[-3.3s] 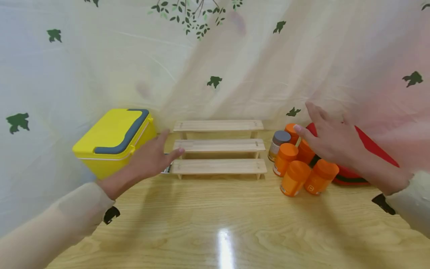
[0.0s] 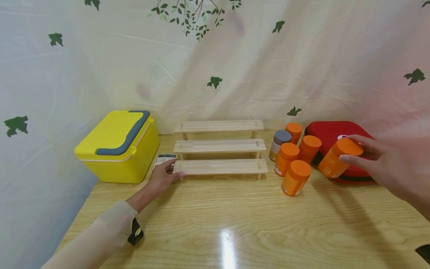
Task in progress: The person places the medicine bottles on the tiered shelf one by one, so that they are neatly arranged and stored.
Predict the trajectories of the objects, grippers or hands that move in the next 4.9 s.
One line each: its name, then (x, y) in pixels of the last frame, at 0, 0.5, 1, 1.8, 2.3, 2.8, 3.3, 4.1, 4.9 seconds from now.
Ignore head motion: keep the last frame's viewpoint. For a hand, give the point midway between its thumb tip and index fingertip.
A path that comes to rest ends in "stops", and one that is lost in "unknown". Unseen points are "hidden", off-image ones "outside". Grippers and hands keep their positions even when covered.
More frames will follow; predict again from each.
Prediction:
orange medicine bottle with white logo: (339, 158) (327, 125) (290, 115) (239, 106) (217, 109) (203, 108) (195, 110) stops
right hand: (344, 147) (331, 115) (293, 101) (239, 93) (215, 96) (200, 96) (190, 99) (188, 102) (213, 95)

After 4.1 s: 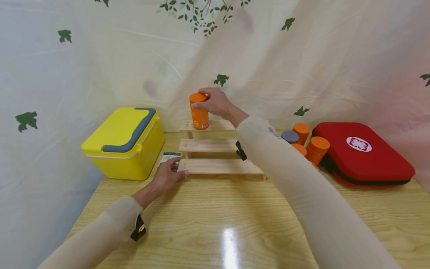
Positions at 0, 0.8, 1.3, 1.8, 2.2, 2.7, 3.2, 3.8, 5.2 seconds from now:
orange medicine bottle with label: (305, 183) (305, 183) (305, 183) (305, 183) (305, 183) (305, 183) (306, 180) (305, 180) (294, 156)
right hand: (195, 100) (220, 93) (275, 113) (316, 132) (321, 150) (312, 168) (306, 170) (307, 170) (300, 145)

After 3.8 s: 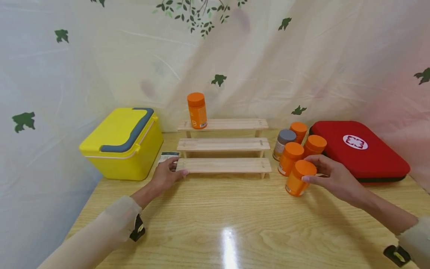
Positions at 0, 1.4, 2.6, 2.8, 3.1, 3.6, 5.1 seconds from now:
orange medicine bottle with label: (300, 178) (291, 154) (244, 112) (241, 109) (234, 109) (229, 110) (226, 111)
right hand: (304, 169) (296, 144) (247, 98) (242, 96) (234, 97) (227, 97) (254, 96)

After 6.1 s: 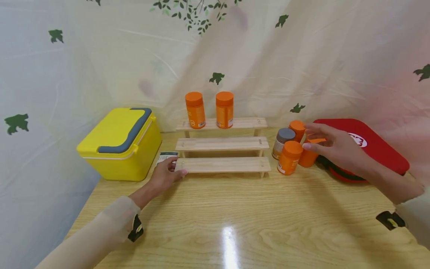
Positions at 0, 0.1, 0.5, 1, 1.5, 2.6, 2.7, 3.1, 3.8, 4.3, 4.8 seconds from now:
orange medicine bottle with label: (290, 158) (290, 158) (290, 158) (289, 158) (288, 158) (288, 143) (287, 139) (276, 117) (261, 105) (256, 106) (254, 108)
right hand: (304, 136) (306, 140) (301, 149) (294, 149) (292, 150) (294, 133) (292, 127) (280, 107) (265, 92) (258, 93) (256, 94)

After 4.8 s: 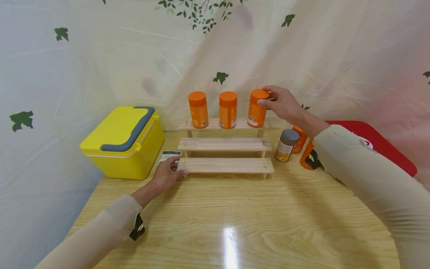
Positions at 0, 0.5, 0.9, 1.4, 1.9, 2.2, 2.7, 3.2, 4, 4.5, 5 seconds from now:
plain orange medicine bottle: (308, 156) (308, 156) (308, 156) (308, 156) (308, 156) (308, 156) (308, 156) (315, 151) (315, 151) (318, 155) (314, 145)
right hand: (260, 95) (261, 94) (279, 93) (303, 118) (326, 128) (329, 129) (327, 135) (319, 141) (316, 143) (318, 145) (314, 136)

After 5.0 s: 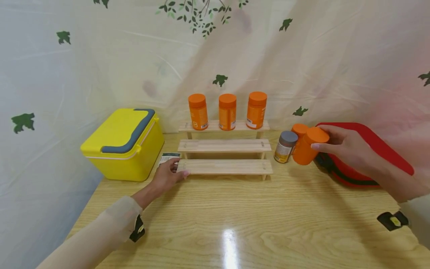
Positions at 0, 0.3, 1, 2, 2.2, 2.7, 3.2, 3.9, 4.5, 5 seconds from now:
plain orange medicine bottle: (310, 146) (300, 137) (247, 128) (202, 132) stops
right hand: (312, 137) (301, 129) (249, 119) (200, 126) (198, 126) (197, 126) (197, 126) (207, 125) (276, 137) (303, 136)

